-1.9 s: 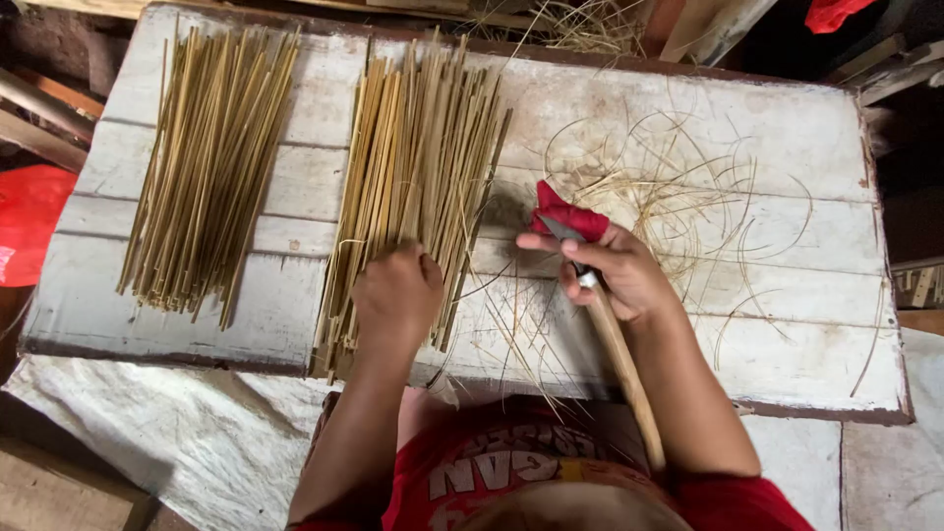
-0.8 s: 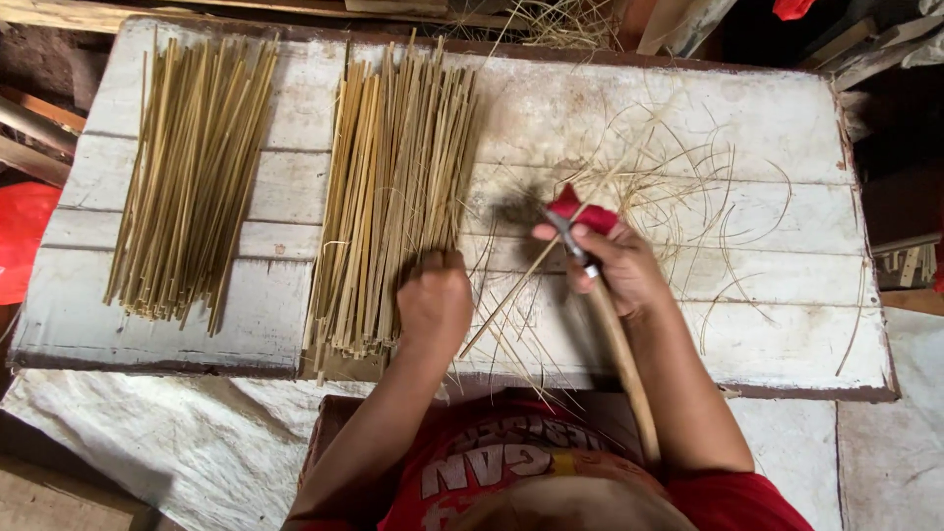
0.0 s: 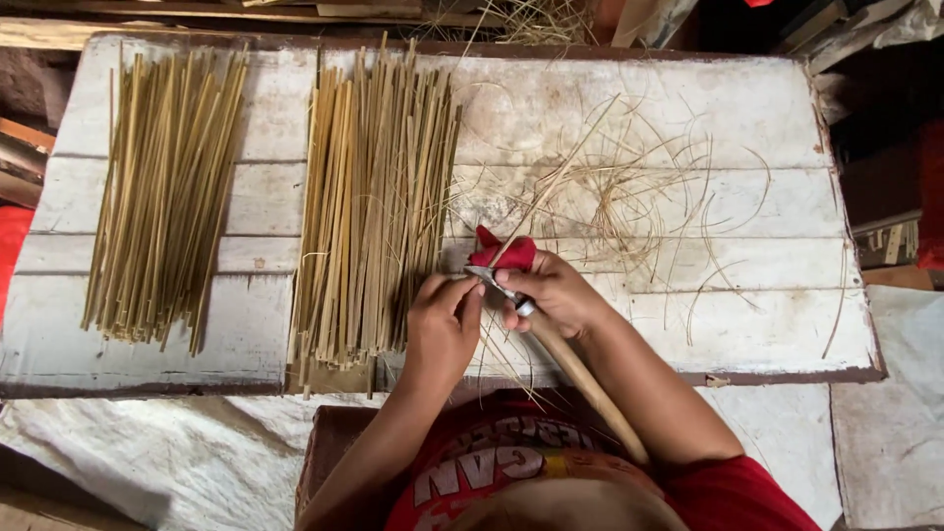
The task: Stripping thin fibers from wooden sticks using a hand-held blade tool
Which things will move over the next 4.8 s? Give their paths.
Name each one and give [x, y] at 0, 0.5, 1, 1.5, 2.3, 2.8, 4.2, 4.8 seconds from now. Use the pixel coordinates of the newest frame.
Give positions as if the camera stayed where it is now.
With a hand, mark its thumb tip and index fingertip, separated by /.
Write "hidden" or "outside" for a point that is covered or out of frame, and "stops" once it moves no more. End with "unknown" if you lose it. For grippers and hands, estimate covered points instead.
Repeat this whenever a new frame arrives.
knife with long wooden handle: [568, 360] [662, 281] [572, 362] [645, 306] [569, 368] [611, 334] [562, 367] [626, 319]
thin bamboo stick: [537, 204] [573, 197] [537, 203] [518, 205] [516, 193] [511, 205] [514, 210] [534, 213]
left hand: [480, 287]/[479, 282] [468, 327]/[470, 318] [476, 296]/[476, 293] [455, 323]/[464, 307] [456, 318]/[471, 305] [450, 328]/[462, 306] [459, 313]/[458, 308] [466, 318]/[465, 310]
right hand: [499, 280]/[491, 269] [622, 157]/[618, 144] [492, 286]/[484, 274] [590, 177]/[585, 179] [476, 296]/[474, 293] [549, 273]/[542, 238] [482, 292]/[458, 269] [572, 218]/[575, 215]

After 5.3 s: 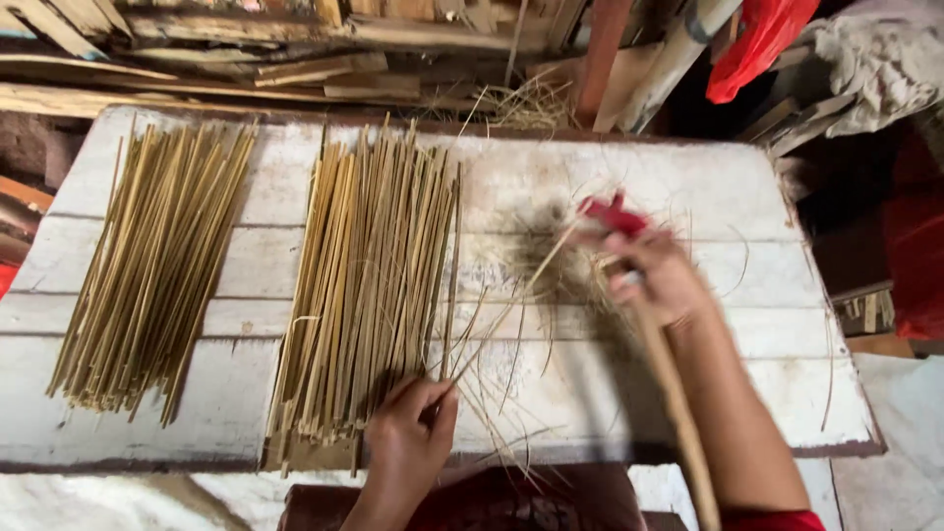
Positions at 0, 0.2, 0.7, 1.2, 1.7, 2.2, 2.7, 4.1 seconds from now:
knife with long wooden handle: [664, 369] [569, 441] [659, 356] [657, 351] [616, 374] [623, 380] [622, 391] [627, 383]
thin bamboo stick: [522, 289] [531, 276] [525, 306] [526, 302] [527, 286] [519, 293] [522, 290] [486, 290]
left hand: [453, 394]/[452, 391] [464, 373]/[464, 362] [457, 394]/[457, 387] [453, 396]/[452, 388] [438, 388]/[441, 384] [459, 383]/[461, 370] [464, 381]/[468, 371] [463, 351]/[473, 347]
right hand: [606, 243]/[586, 225] [488, 364]/[479, 361] [609, 222]/[584, 221] [606, 231]/[589, 217] [547, 279]/[531, 256] [569, 269]/[574, 268] [563, 277]/[537, 249] [587, 282]/[572, 265]

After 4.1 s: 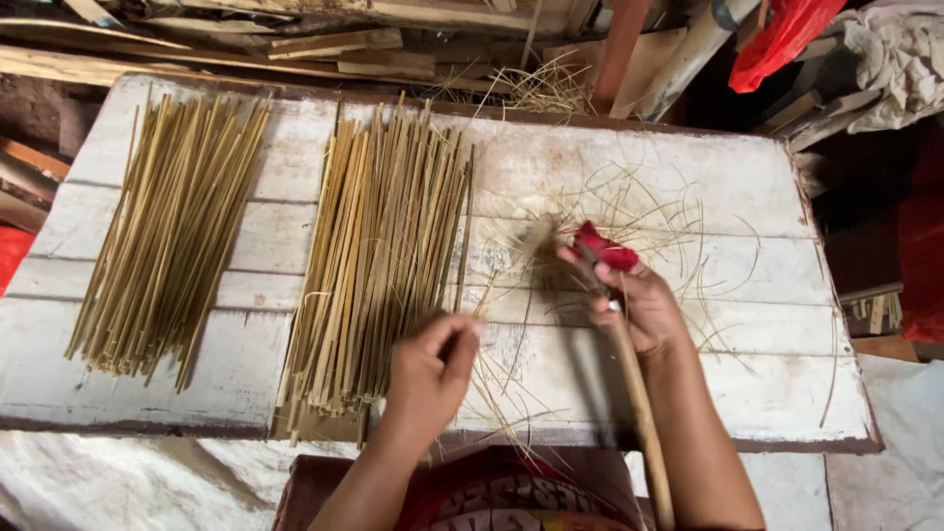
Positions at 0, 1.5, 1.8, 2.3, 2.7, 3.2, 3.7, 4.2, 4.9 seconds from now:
knife with long wooden handle: [633, 376] [555, 439] [646, 372] [642, 362] [578, 407] [593, 396] [640, 365] [575, 421] [639, 340]
thin bamboo stick: [499, 277] [495, 330] [490, 344] [499, 332] [510, 303] [524, 281] [510, 281] [514, 279] [529, 282]
left hand: [473, 336]/[483, 333] [459, 370]/[459, 362] [444, 395]/[450, 388] [446, 395]/[454, 386] [450, 390]/[465, 383] [475, 354]/[484, 339] [452, 367]/[470, 369] [466, 362]/[476, 356] [467, 367]/[476, 348]
right hand: [598, 275]/[583, 257] [485, 366]/[468, 353] [605, 257]/[582, 236] [589, 249]/[559, 229] [501, 321]/[485, 313] [518, 313]/[499, 295] [593, 255]/[571, 222] [497, 331]/[472, 310] [584, 229]/[563, 216]

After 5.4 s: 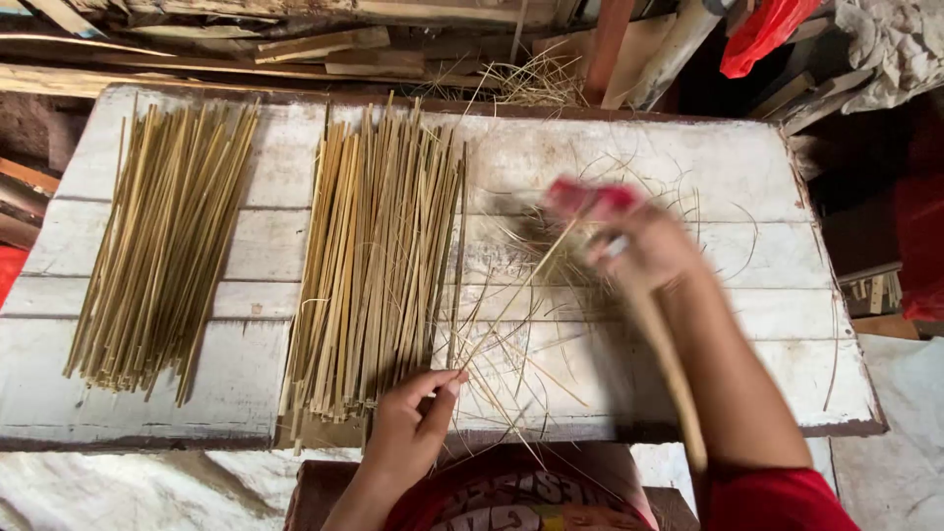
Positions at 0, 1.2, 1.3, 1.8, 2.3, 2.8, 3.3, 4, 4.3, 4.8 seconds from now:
knife with long wooden handle: [655, 329] [616, 338] [624, 331] [579, 397] [584, 381] [593, 376] [640, 340] [585, 394] [624, 375] [613, 388]
thin bamboo stick: [518, 291] [512, 282] [513, 287] [499, 298] [492, 306] [414, 380] [411, 384] [414, 389] [434, 310] [421, 245]
left hand: [457, 391]/[464, 371] [457, 382]/[470, 363] [459, 381]/[472, 366] [441, 388]/[462, 374] [463, 365]/[471, 347] [456, 332]/[462, 331] [455, 342]/[458, 335] [464, 347]/[463, 344] [444, 315]/[435, 314] [408, 244]/[420, 235]
right hand: [591, 220]/[563, 194] [549, 244]/[543, 241] [572, 217]/[547, 186] [508, 326]/[475, 305] [518, 293]/[508, 287] [531, 281]/[545, 298] [614, 234]/[594, 186] [518, 312]/[507, 304] [592, 255]/[567, 250] [612, 244]/[534, 247]

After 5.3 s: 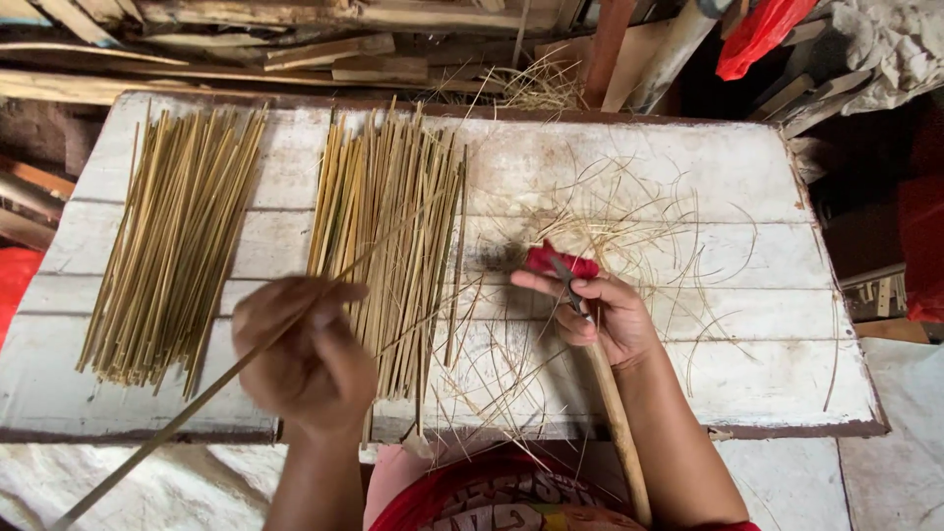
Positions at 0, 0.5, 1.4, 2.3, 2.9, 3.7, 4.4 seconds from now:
knife with long wooden handle: [608, 383] [641, 377] [561, 416] [556, 419] [591, 400] [588, 398] [582, 319]
thin bamboo stick: [258, 351] [604, 243] [488, 317] [491, 322] [455, 364] [460, 368] [462, 283]
left hand: [332, 301]/[315, 289] [399, 376]/[420, 360] [454, 366]/[463, 351] [469, 361]/[477, 357] [461, 365]/[465, 357] [464, 377]/[470, 383] [380, 400]/[395, 393]
right hand: [576, 293]/[534, 257] [599, 270]/[573, 244] [487, 337]/[494, 355] [501, 346]/[476, 311] [530, 315]/[500, 295] [523, 320]/[494, 276] [524, 193]/[508, 187]

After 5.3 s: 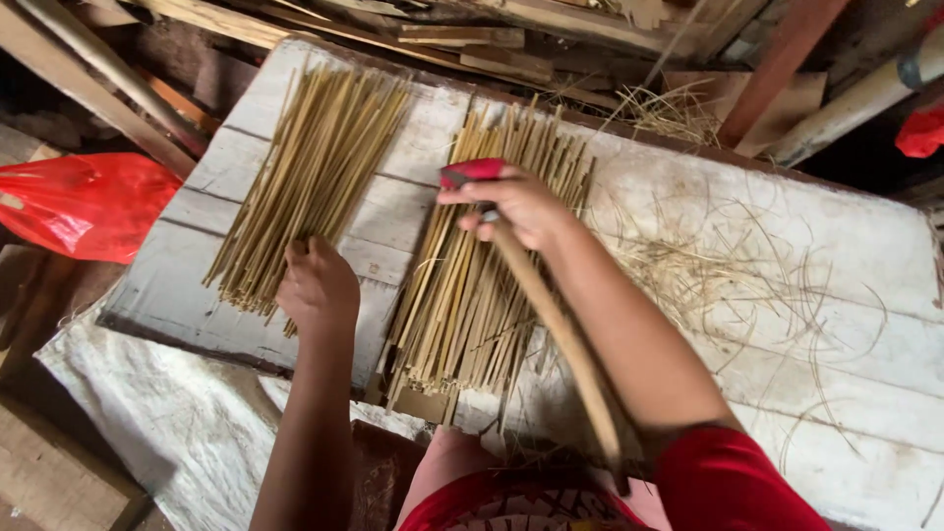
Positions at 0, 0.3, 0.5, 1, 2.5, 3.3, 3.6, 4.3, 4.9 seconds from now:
knife with long wooden handle: [547, 310] [689, 375] [709, 426] [750, 448] [807, 475] [752, 410] [729, 418] [669, 459] [659, 465]
thin bamboo stick: [549, 280] [549, 280] [565, 263] [591, 213] [769, 342] [634, 305] [620, 283] [626, 283] [619, 287]
left hand: [325, 253]/[325, 260] [522, 339]/[523, 323] [554, 353]/[539, 344] [557, 322]/[558, 306] [672, 411]/[677, 339] [568, 396]/[564, 380] [571, 376]/[571, 360] [582, 371]/[587, 351] [572, 379]/[582, 369]
right hand: [467, 195]/[460, 178] [638, 259]/[614, 231] [673, 329]/[659, 298] [720, 361]/[713, 310] [799, 360]/[792, 340] [702, 285]/[680, 280] [677, 296]/[683, 270] [597, 363]/[587, 362] [590, 376]/[565, 345]

